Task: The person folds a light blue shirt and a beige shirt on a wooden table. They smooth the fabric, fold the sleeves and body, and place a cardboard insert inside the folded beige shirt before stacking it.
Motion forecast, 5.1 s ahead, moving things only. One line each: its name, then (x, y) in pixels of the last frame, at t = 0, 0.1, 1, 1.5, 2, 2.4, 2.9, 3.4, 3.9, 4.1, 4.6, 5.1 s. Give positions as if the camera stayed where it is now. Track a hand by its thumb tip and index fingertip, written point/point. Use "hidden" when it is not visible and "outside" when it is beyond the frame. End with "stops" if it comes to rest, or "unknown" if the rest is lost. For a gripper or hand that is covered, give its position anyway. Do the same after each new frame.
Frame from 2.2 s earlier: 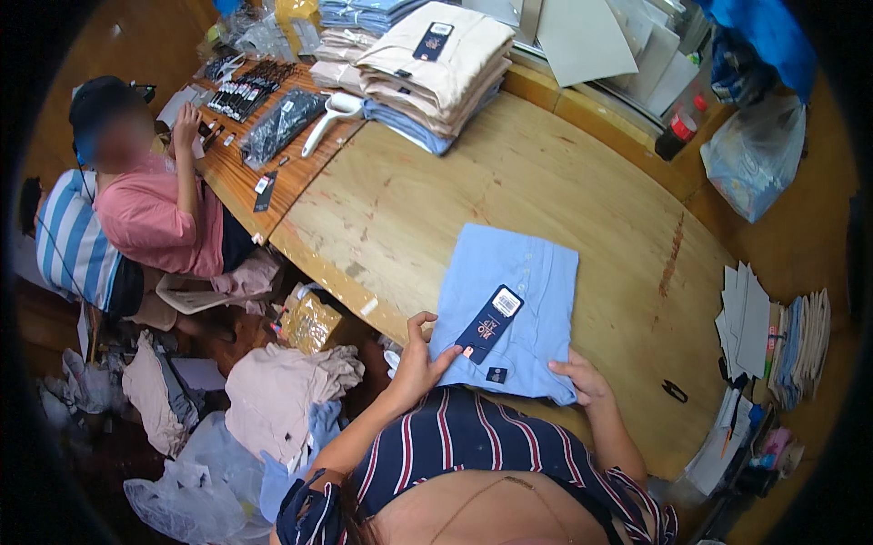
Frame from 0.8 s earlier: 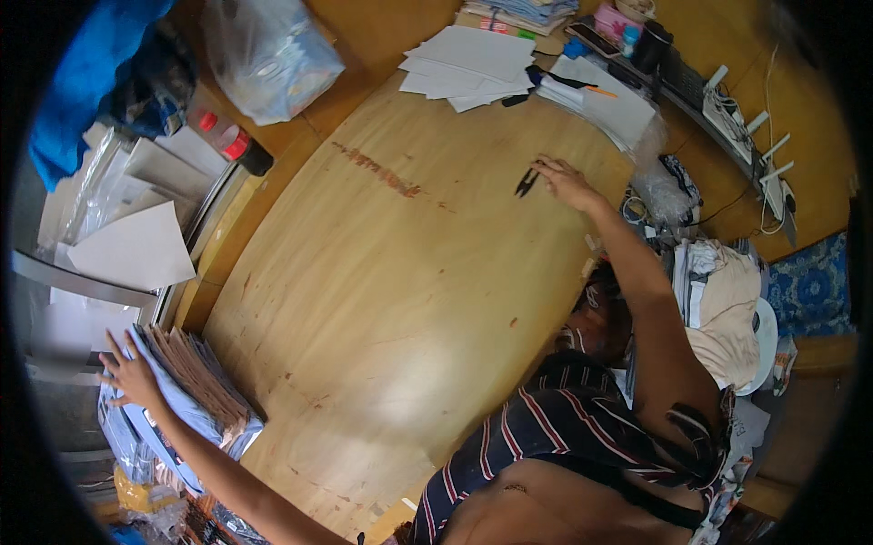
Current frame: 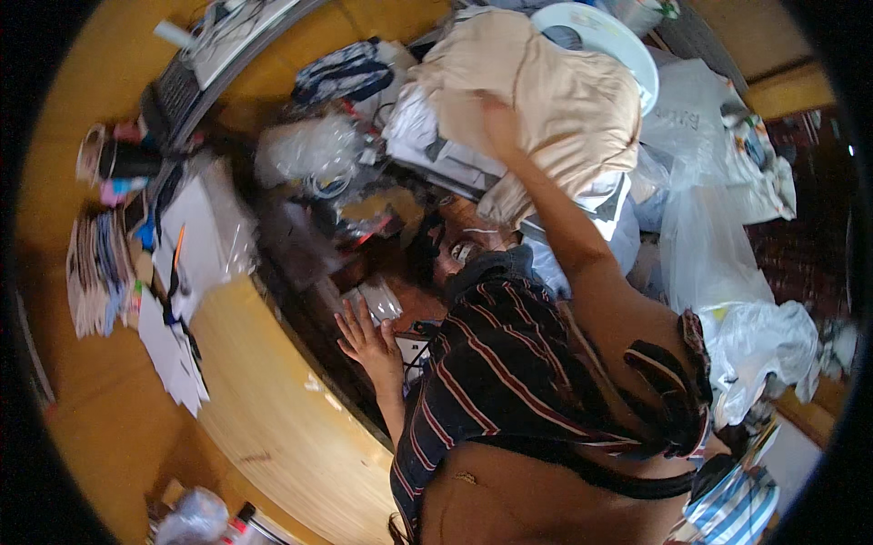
beige long-sleeved shirt: (539, 109) (529, 110) (406, 313) (384, 495) (393, 523) (348, 465) (352, 443) (344, 469) (327, 455) (326, 439) (326, 412) (334, 443)
black thread snips: hidden hidden hidden hidden hidden hidden hidden hidden hidden (161, 217) (161, 217) (200, 332)
left hand: (384, 319)/(359, 299) (387, 294)/(367, 271) (334, 430)/(339, 404) outside outside (382, 511)/(377, 519) (373, 509)/(369, 514) (400, 504)/(399, 507) (424, 500)/(413, 502) (421, 503)/(415, 503) (425, 507)/(426, 505) (422, 511)/(423, 508)
right hand: (480, 116)/(474, 104) (611, 128)/(607, 114) (480, 282)/(460, 258) (353, 155)/(331, 132) (156, 330)/(140, 321) (262, 395)/(240, 397) (247, 399)/(236, 394) (377, 490)/(372, 498) (343, 475)/(340, 478) (217, 371)/(213, 373) (177, 195)/(175, 189) (182, 229)/(177, 227)

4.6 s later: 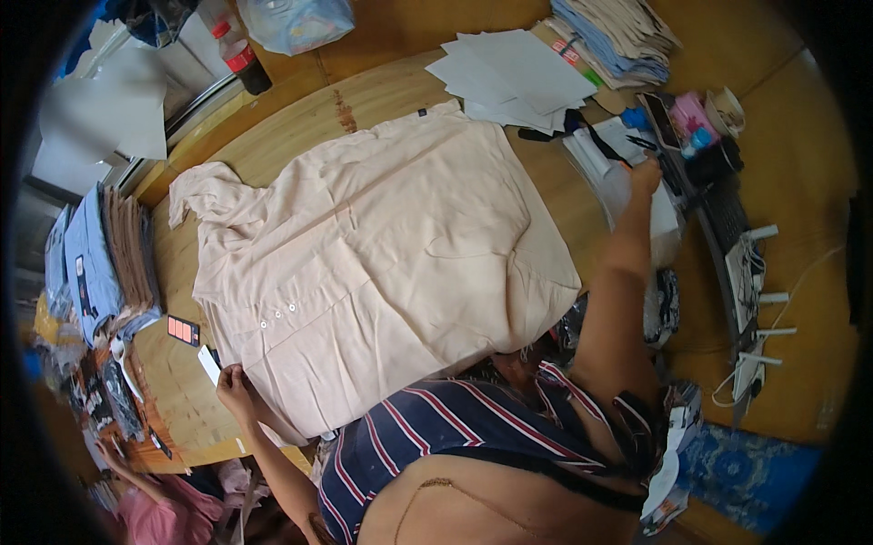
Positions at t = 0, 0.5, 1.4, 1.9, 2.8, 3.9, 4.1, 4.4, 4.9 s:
beige long-sleeved shirt: (382, 266) (348, 274) (336, 292) (335, 287) (336, 285) (349, 287) (349, 287) (348, 277) (342, 292)
black thread snips: (641, 142) (558, 172) (274, 298) (236, 364) (243, 368) (589, 190) (589, 200) (588, 221) (588, 221)
left hand: (237, 369)/(239, 370) (231, 366)/(235, 366) (237, 358)/(244, 356) (240, 360)/(244, 356) (237, 357)/(242, 357) (233, 478)/(224, 477) (239, 418)/(228, 404) (250, 354)/(244, 346) (289, 336)/(282, 330)
right hand: (637, 154)/(640, 150) (592, 131)/(593, 123) (288, 289)/(278, 275) (248, 352)/(244, 350) (255, 360)/(252, 346) (581, 178)/(601, 172) (560, 167)/(571, 151) (283, 317)/(270, 313) (283, 329)/(274, 325)

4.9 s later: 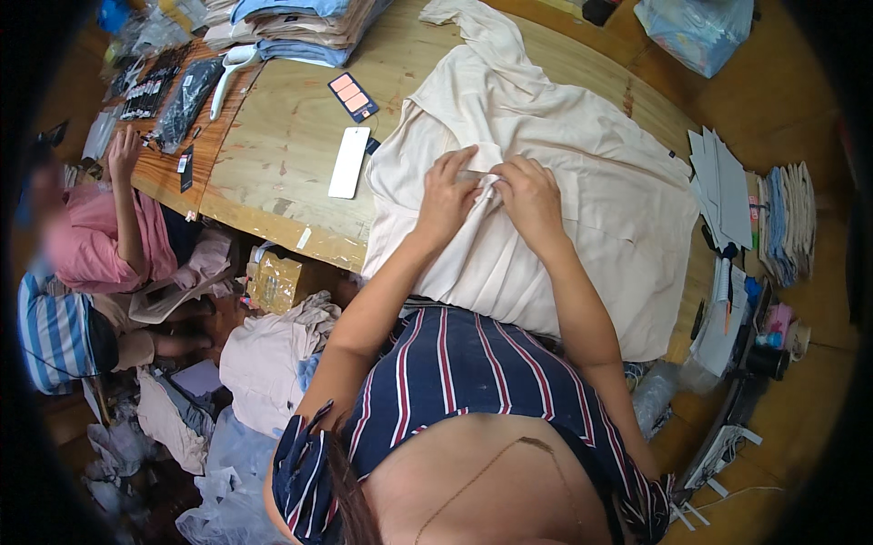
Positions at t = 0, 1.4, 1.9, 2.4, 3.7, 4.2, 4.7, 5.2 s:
beige long-sleeved shirt: (539, 204) (547, 212) (547, 211) (550, 220) (526, 196) (564, 131) (594, 16) (540, 180)
left hand: (477, 192)/(476, 182) (451, 194)/(448, 178) (456, 186)/(448, 173) (412, 178)/(410, 174) (382, 41)/(376, 38) unknown
right hand: (499, 185)/(496, 173) (518, 207)/(522, 193) (514, 201)/(517, 190) (535, 208)/(543, 191) (716, 170)/(717, 164) unknown

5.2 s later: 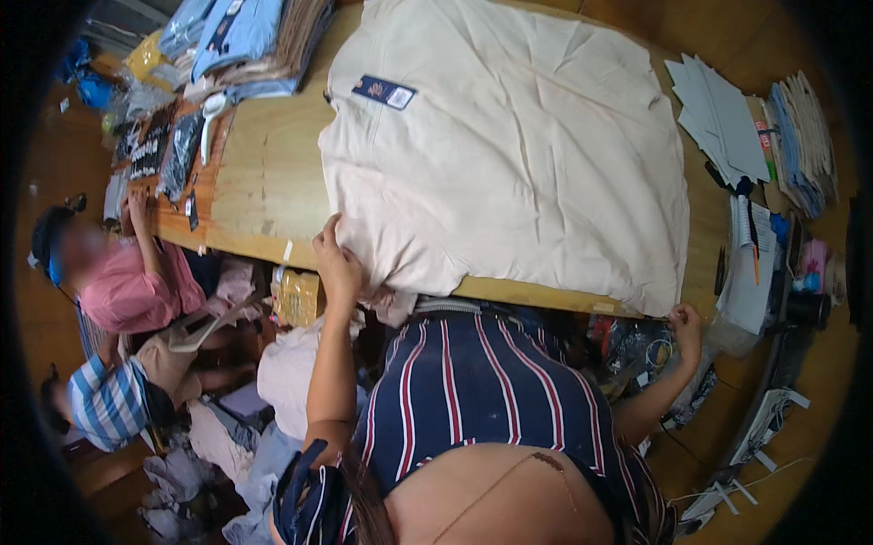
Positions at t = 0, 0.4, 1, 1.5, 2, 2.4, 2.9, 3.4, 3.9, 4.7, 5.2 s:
beige long-sleeved shirt: (511, 150) (491, 167) (512, 169) (507, 176) (526, 190) (511, 179) (494, 170) (484, 176) (491, 184) (494, 164) (474, 169)
left hand: (335, 248)/(326, 226) (356, 177)/(368, 145) (280, 114)/(270, 107) (431, 67)/(426, 66) (446, 185)/(455, 168) (387, 135)/(392, 114) (335, 129)/(321, 110) (323, 97)/(325, 89) (291, 121)/(274, 108) (368, 33)/(362, 34) (333, 114)/(320, 96)
right hand: (675, 313)/(676, 314) (680, 255)/(694, 244) (701, 254)/(712, 251) (528, 27)/(523, 22) (492, 87)/(478, 78) outside (636, 104)/(646, 89) (645, 96)/(652, 83) (641, 92)/(651, 76) (625, 80)/(642, 71) (647, 143)/(662, 129)

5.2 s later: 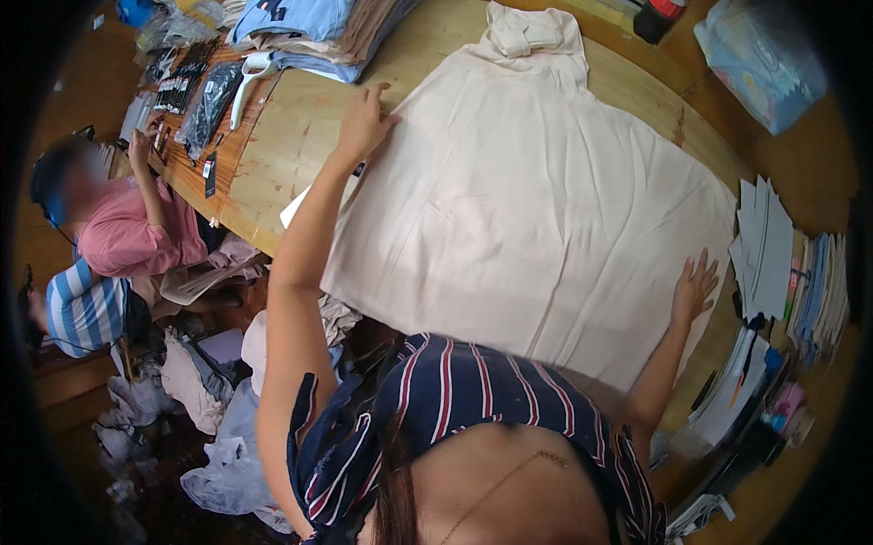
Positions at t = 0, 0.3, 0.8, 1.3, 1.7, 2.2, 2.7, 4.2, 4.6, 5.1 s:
beige long-sleeved shirt: (525, 225) (538, 231) (568, 259) (565, 242) (560, 236) (559, 236) (563, 230) stops
grey cardboard insert sheet: hidden hidden hidden hidden hidden hidden hidden (426, 280) (430, 254) (423, 257)
left hand: (397, 119)/(388, 92) (330, 223)/(310, 216) (333, 245)/(322, 213) (383, 140)/(358, 121) (405, 99)/(394, 93) (393, 108)/(393, 105) (415, 99)/(390, 99) (342, 268)/(341, 256) (394, 168)/(401, 147) (389, 232)/(389, 213)
right hand: (693, 258)/(711, 249) (696, 334)/(717, 336) (664, 401)/(669, 406) (696, 319)/(698, 324) (697, 306)/(697, 311) (698, 305)/(701, 312) (720, 277)/(724, 281) (557, 226)/(558, 216) (546, 207)/(550, 198) (545, 204)/(547, 195)

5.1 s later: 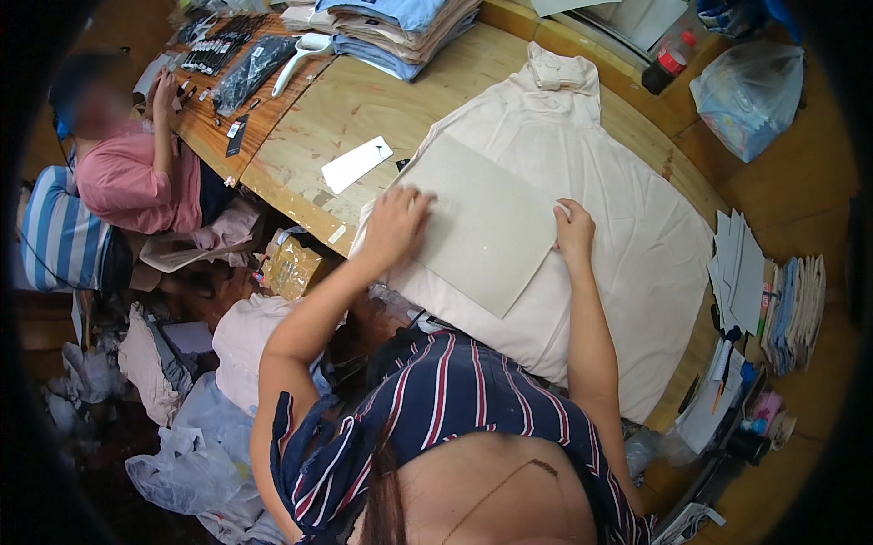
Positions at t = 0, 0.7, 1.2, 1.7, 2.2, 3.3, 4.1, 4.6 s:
beige long-sleeved shirt: (573, 232) (573, 232) (574, 240) (600, 258) (543, 285) (554, 285) (556, 295) (558, 275)
grey cardboard insert sheet: (471, 223) (472, 213) (514, 222) stops
left hand: (423, 213)/(428, 194) (413, 259)/(408, 233) (493, 91)/(489, 81) (470, 87)/(476, 87) (394, 259)/(408, 231) (392, 232)/(415, 194) (460, 201)/(462, 167) (378, 157)/(362, 133)
right hand: (559, 209)/(560, 203) (557, 205)/(558, 200) (701, 231)/(700, 218) (734, 333)/(741, 329) (662, 406)/(665, 399) (532, 354)/(525, 334) (654, 328)/(673, 325) (665, 319)/(686, 301)

